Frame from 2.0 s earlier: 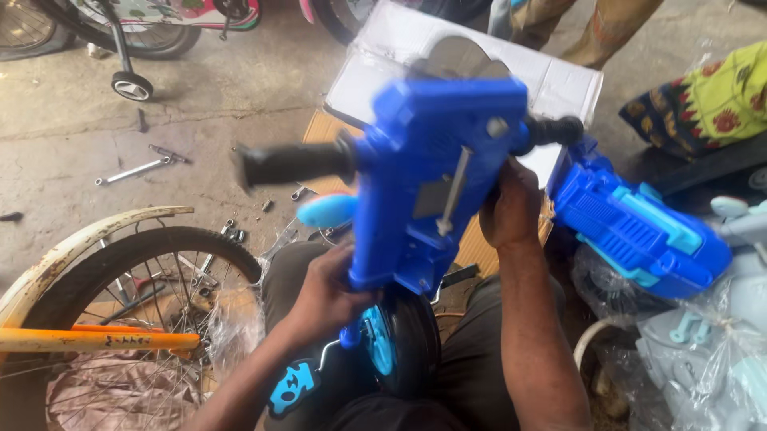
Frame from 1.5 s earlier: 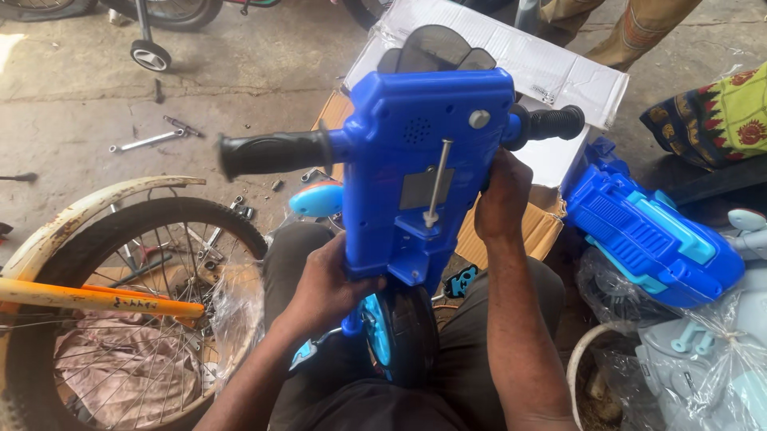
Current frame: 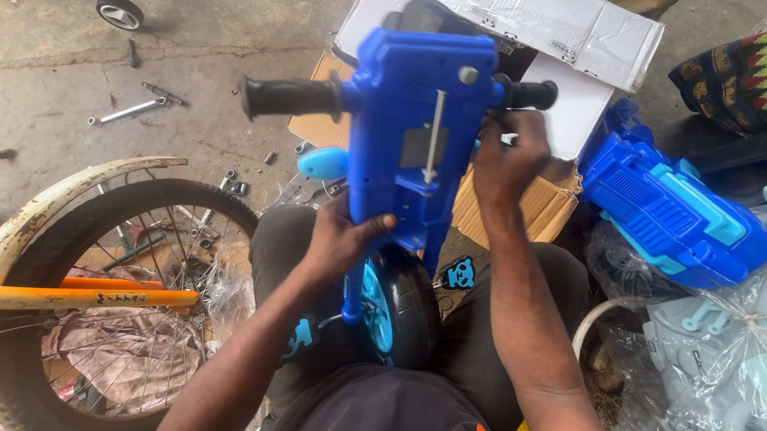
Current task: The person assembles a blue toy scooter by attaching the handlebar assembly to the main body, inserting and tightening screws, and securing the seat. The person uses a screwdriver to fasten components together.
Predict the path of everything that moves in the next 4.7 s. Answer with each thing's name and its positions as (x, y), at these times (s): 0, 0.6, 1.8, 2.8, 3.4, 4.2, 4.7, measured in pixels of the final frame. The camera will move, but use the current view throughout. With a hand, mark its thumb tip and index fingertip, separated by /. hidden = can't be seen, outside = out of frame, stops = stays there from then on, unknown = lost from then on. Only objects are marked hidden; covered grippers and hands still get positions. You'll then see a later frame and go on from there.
blue scooter handlebar assembly with front wheel: (405, 168) (427, 188) (431, 194) (435, 193) (432, 192) (427, 193) (416, 177)
long steel bolt: (434, 135) (477, 158) (483, 168) (488, 160) (482, 160) (459, 222) (445, 260)
small white plastic bushing: (429, 175) (461, 197) hidden hidden hidden hidden hidden
left hand: (393, 220)/(385, 198) (416, 239)/(404, 213) (415, 249)/(402, 222) (416, 250)/(405, 218) (413, 246)/(402, 221) (410, 242)/(401, 222) (388, 252)/(379, 242)
right hand: (497, 111)/(488, 125) (464, 189)/(464, 169) (466, 177)/(469, 181) (460, 196)/(458, 195) (455, 192)/(458, 190) (575, 170)/(563, 158) (441, 253)/(439, 236)

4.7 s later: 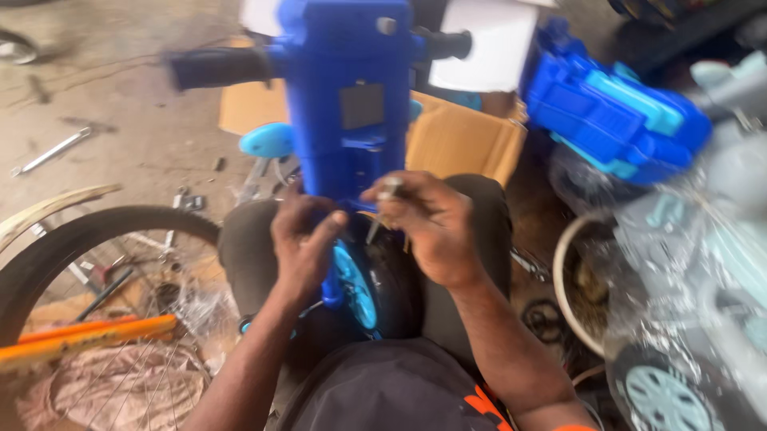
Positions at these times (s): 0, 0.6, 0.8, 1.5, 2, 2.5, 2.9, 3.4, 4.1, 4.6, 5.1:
blue scooter handlebar assembly with front wheel: (354, 138) (378, 149) (382, 148) (370, 148) (349, 138) (375, 134) (359, 127) stops
long steel bolt: (397, 210) (362, 258) (364, 245) (383, 220) (447, 212) (483, 205) (587, 199) (623, 204) (681, 188) (672, 197) (674, 197)
left hand: (342, 217)/(333, 210) (358, 265)/(360, 243) (364, 259)/(361, 238) (348, 252)/(346, 238) (335, 199)/(334, 206) (348, 163)/(353, 168) (546, 159)/(546, 153) (620, 176)/(624, 169) (633, 148)/(627, 152) (618, 162)/(616, 151) (621, 159)/(618, 152)
right hand: (388, 203)/(382, 186) (352, 269)/(347, 251) (352, 257)/(351, 242) (410, 197)/(404, 207) (435, 183)/(427, 183) (469, 186)/(460, 183) (588, 172)/(586, 162) (619, 189)/(626, 181) (673, 164)/(675, 164) (659, 173)/(664, 167) (663, 173)/(667, 166)

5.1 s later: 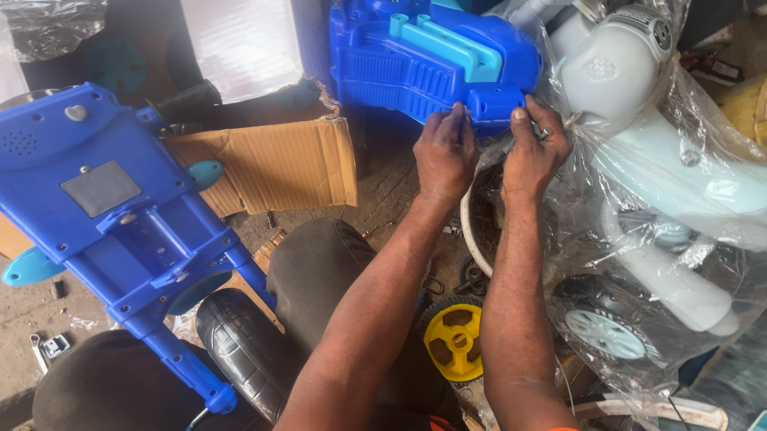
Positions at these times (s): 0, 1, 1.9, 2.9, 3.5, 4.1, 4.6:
long steel bolt: (541, 134) (537, 134) (541, 136) hidden (523, 110) (506, 109) (505, 104)
left hand: (468, 115)/(463, 105) (457, 106)/(462, 114) (453, 116)/(463, 118) (459, 115)/(467, 118) (458, 114)/(467, 116) (462, 117)/(468, 116) (449, 115)/(474, 108)
right hand: (519, 111)/(522, 98) (510, 110)/(517, 101) (513, 111)/(519, 99) (498, 110)/(515, 97) (483, 90)/(505, 102) (456, 105)/(526, 84) (461, 107)/(513, 91)

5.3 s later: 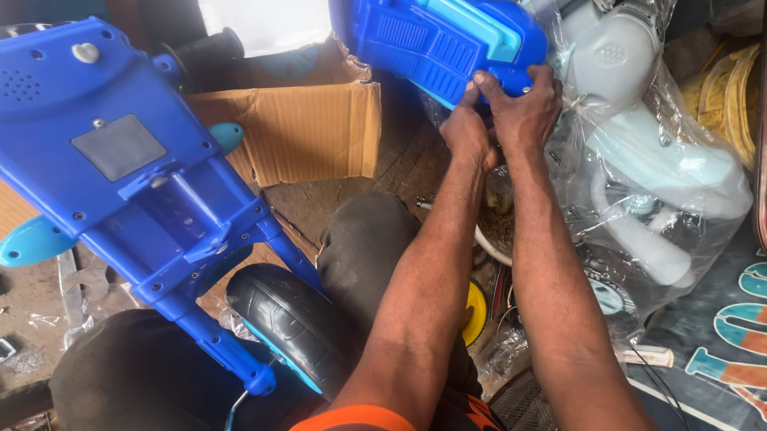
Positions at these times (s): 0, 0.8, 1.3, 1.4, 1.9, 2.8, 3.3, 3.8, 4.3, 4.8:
long steel bolt: (526, 91) (535, 92) (534, 100) (535, 100) (535, 102) (537, 94) (540, 92) (529, 91) (514, 74) (495, 53)
blue scooter body with turquoise trim: (446, 42) (450, 50) (454, 55) (454, 57) (453, 52) (450, 50) (454, 55) (458, 58) (455, 57) (443, 51)
left hand: (472, 80)/(480, 87) (476, 85)/(472, 90) (475, 88)/(478, 90) (472, 87)/(478, 91) (470, 89)/(476, 90) (474, 86)/(475, 91) (475, 90)/(482, 93) (475, 93)/(479, 94) (476, 89)/(486, 94) (476, 91)/(465, 91)
right hand: (481, 77)/(531, 70) (494, 85)/(526, 80) (498, 84)/(527, 77) (501, 85)/(527, 80) (500, 88)/(524, 81) (505, 84)/(525, 84) (509, 75)/(526, 78) (490, 81)/(528, 75) (500, 80)/(535, 71) (484, 47)/(476, 25)

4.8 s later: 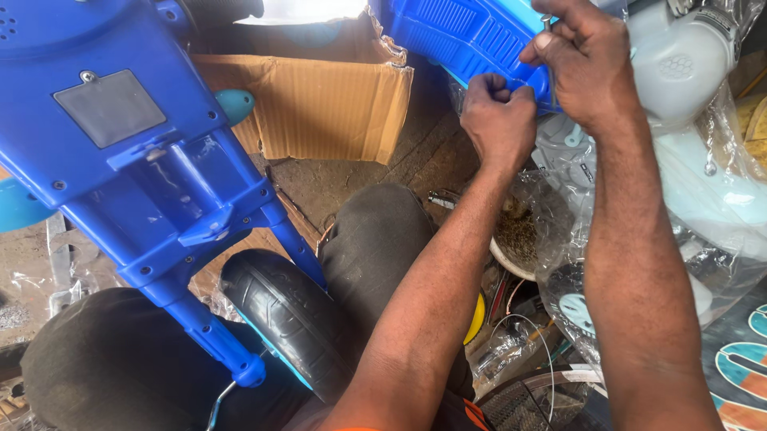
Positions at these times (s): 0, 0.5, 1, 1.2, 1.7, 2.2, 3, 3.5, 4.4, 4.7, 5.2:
long steel bolt: (549, 48) hidden hidden hidden hidden hidden (548, 135) (571, 150) (580, 110) (580, 113) (577, 119)
blue scooter body with turquoise trim: (485, 36) (474, 48) (499, 47) (481, 44) (497, 38) (499, 28) (504, 34) (504, 34) (514, 24) (511, 27) (510, 31)
left hand: (515, 87)/(503, 85) (517, 91)/(538, 106) (514, 100)/(533, 97) (534, 99)/(541, 95) (529, 100)/(534, 97) (518, 88)/(527, 88) (522, 97)/(538, 80) (549, 116)/(543, 129) (526, 91)/(523, 75) (521, 98)/(523, 78) (520, 111)/(528, 79)
right hand: (538, 39)/(532, 12) (495, 55)/(488, 43) (474, 116)/(475, 109) (499, 63)/(495, 45) (466, 94)/(453, 90) (483, 82)/(476, 71) (529, 122)/(535, 103) (546, 130)/(552, 118) (570, 82)/(575, 77) (570, 85)/(573, 78) (559, 93)/(569, 81)

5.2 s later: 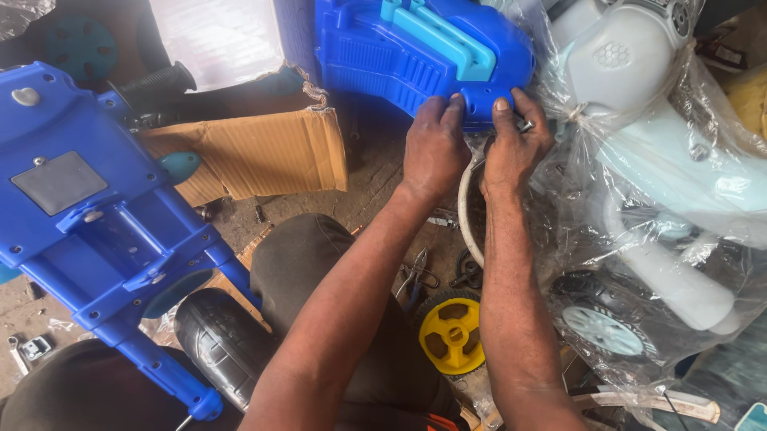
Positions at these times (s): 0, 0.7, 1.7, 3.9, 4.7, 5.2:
blue scooter handlebar assembly with front wheel: (93, 227) (93, 227) (93, 227) (50, 253) (45, 247) (45, 247)
long steel bolt: (526, 127) (520, 134) (479, 170) (240, 240) (381, 229) hidden
left hand: (456, 128)/(457, 96) (468, 131)/(446, 97) (461, 136)/(456, 141) outside (337, 179)/(344, 184) (346, 87)/(375, 87)
right hand: (499, 104)/(510, 90) (491, 113)/(507, 100) (463, 145)/(464, 130) (173, 201)/(183, 205) (374, 177)/(371, 174) (542, 77)/(531, 75)

